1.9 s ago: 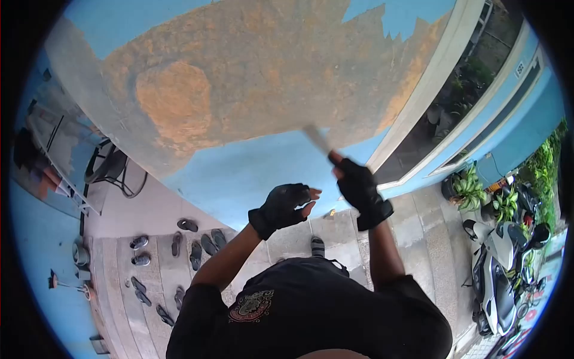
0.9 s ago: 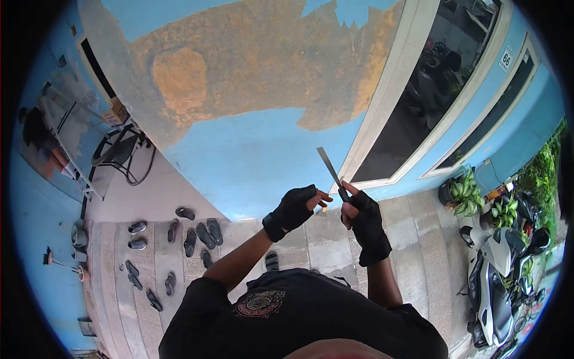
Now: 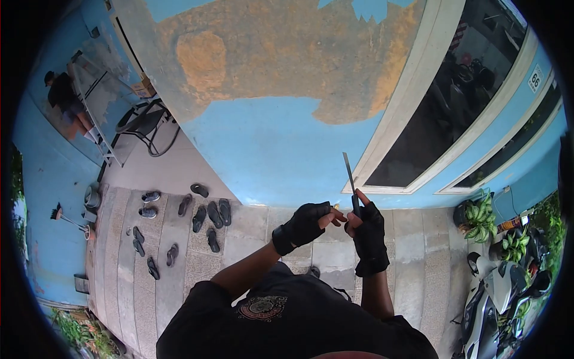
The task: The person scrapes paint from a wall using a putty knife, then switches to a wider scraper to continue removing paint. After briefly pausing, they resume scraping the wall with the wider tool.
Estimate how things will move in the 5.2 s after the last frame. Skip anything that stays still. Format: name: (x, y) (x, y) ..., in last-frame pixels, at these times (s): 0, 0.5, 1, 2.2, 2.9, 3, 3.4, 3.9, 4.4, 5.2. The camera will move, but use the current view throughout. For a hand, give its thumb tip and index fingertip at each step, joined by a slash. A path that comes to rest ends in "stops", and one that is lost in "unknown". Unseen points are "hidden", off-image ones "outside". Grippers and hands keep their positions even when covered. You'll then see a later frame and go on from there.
metal putty knife with black handle: (352, 188) (323, 139) (309, 132) (382, 115) (350, 33) (349, 31) (347, 27) stops
left hand: (333, 215)/(341, 218) (291, 166)/(299, 170) (279, 153)/(287, 157) (360, 144)/(366, 144) (374, 60)/(364, 51) (371, 56)/(359, 47) (369, 48)/(356, 40) (365, 47)/(352, 40) (360, 46)/(359, 43) (364, 40)/(359, 36)
right hand: (348, 214)/(356, 192) (316, 163)/(326, 142) (299, 152)/(312, 136) (386, 128)/(379, 120) (365, 49)/(348, 53) (359, 47)/(348, 51) (351, 43)/(349, 54) (346, 42)/(340, 52) (344, 42)/(340, 52) (348, 37)/(344, 43)

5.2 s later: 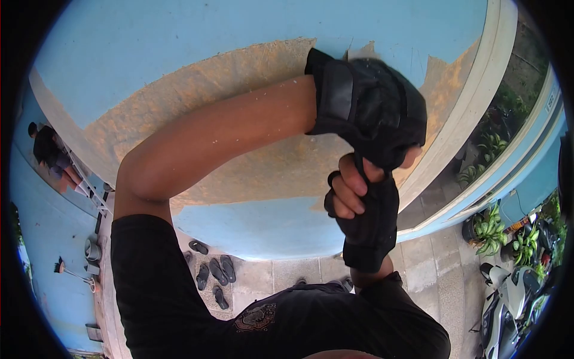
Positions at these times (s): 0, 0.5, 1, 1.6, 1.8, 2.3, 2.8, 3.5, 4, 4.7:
metal putty knife with black handle: (361, 121) (359, 121) (360, 118) (360, 116) (363, 123) (364, 122) (367, 112) (366, 125) (367, 123) (373, 111)
left hand: (397, 151)/(388, 141) (387, 163)/(389, 157) (388, 163)/(394, 155) (393, 152)/(386, 146) (395, 156)/(397, 149) (394, 165)/(403, 161) (400, 152)/(410, 150) (397, 160)/(404, 156) (401, 154)/(404, 155) (410, 151)/(416, 145)
right hand: (373, 152)/(366, 168) (368, 158)/(363, 180) (370, 156)/(364, 175) (372, 154)/(364, 168) (372, 160)/(365, 175) (375, 157)/(367, 171) (385, 149)/(375, 169) (378, 155)/(371, 172) (382, 154)/(376, 176) (390, 145)/(384, 158)

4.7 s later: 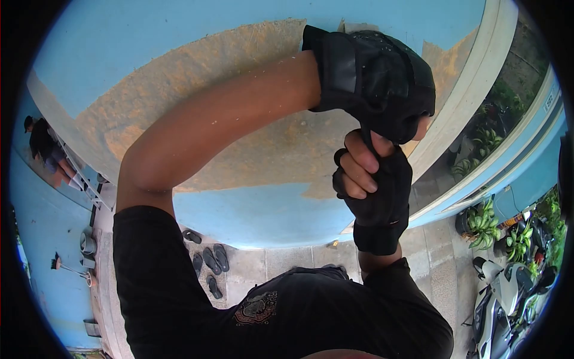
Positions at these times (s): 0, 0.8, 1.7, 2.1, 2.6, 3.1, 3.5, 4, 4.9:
metal putty knife with black handle: (365, 93) (361, 92) (362, 106) (368, 99) (366, 95) (367, 94) (366, 102) (365, 96) (372, 93)
left hand: (403, 135)/(410, 130) (400, 125)/(406, 118) (399, 137)/(406, 133) (405, 139)/(413, 137) (404, 136)/(412, 128) (409, 132)/(403, 128) (405, 133)/(395, 129) (409, 135)/(415, 127) (411, 139)/(417, 134)
right hand: (382, 128)/(377, 141) (378, 128)/(374, 143) (377, 142)/(366, 151) (382, 133)/(376, 140) (379, 133)/(373, 140) (383, 133)/(379, 147) (381, 136)/(377, 148) (381, 135)/(374, 141) (387, 128)/(383, 139)

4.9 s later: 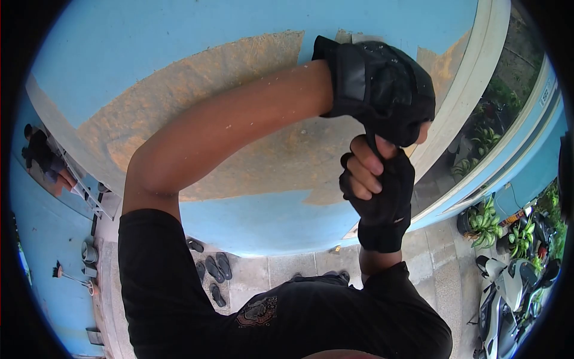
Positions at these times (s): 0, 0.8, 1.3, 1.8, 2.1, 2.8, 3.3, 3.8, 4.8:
metal putty knife with black handle: (370, 101) (374, 100) (368, 97) (365, 106) (364, 105) (369, 113) (352, 153) (367, 103) (378, 111)
left hand: (409, 144)/(414, 138) (414, 135)/(416, 127) (408, 135)/(403, 131) (402, 132)/(398, 129) (404, 129)/(395, 125) (405, 148)/(412, 142) (382, 180)/(376, 172) (411, 130)/(403, 120) (417, 134)/(406, 126)
right hand: (385, 134)/(381, 144) (387, 135)/(387, 157) (386, 134)/(383, 146) (383, 137)/(380, 150) (380, 137)/(379, 153) (382, 147)/(383, 172) (365, 182)/(366, 201) (384, 139)/(386, 164) (395, 140)/(394, 156)

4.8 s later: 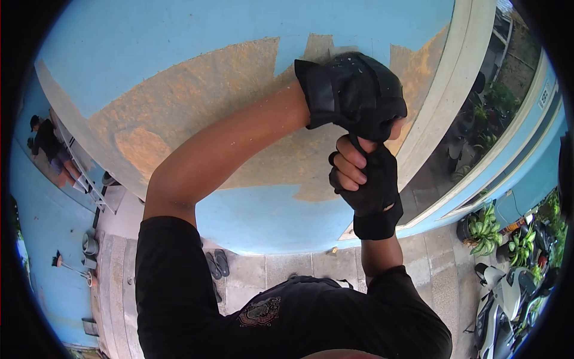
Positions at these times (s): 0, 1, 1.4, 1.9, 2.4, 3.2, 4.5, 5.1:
metal putty knife with black handle: (351, 106) (336, 237) (336, 239) (317, 228) (180, 278) (261, 260) (339, 273) (292, 225)
left hand: (391, 127)/(381, 120) (332, 231)/(331, 230) (314, 235)/(318, 229) (309, 250)/(307, 247) (303, 259)/(302, 258) (315, 262)/(313, 259) (324, 281)/(331, 272) (288, 229)/(305, 220)
right hand: (367, 133)/(366, 148) (338, 243)/(333, 242) (345, 253)/(341, 238) (320, 246)/(318, 230) (192, 299)/(183, 283) (261, 278)/(261, 264) (339, 286)/(330, 273) (292, 238)/(287, 221)

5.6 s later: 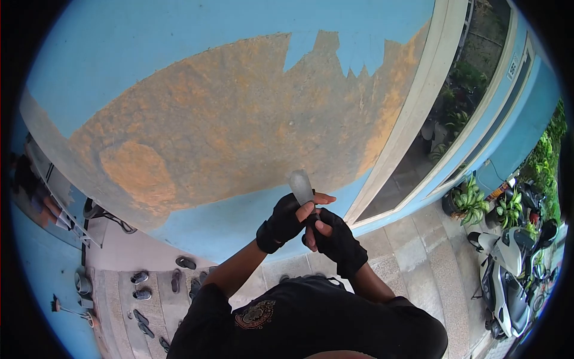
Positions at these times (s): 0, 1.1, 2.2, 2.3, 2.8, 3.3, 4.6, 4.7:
metal putty knife with black handle: (309, 205) (337, 187) (357, 138) (363, 134) (365, 127) (361, 127) (360, 127) (357, 121)
left hand: (309, 202)/(326, 204) (334, 177)/(342, 175) (363, 127)/(368, 130) (369, 127)/(373, 130) (363, 107)/(367, 124) (361, 106)/(368, 123) (354, 100)/(362, 112) (353, 95)/(360, 105)
right hand: (319, 220)/(304, 216) (384, 195)/(363, 160) (374, 174)/(358, 161) (382, 166)/(360, 147) (383, 157)/(377, 150) (378, 160)/(379, 162) (380, 162)/(382, 164) (376, 157)/(380, 162)

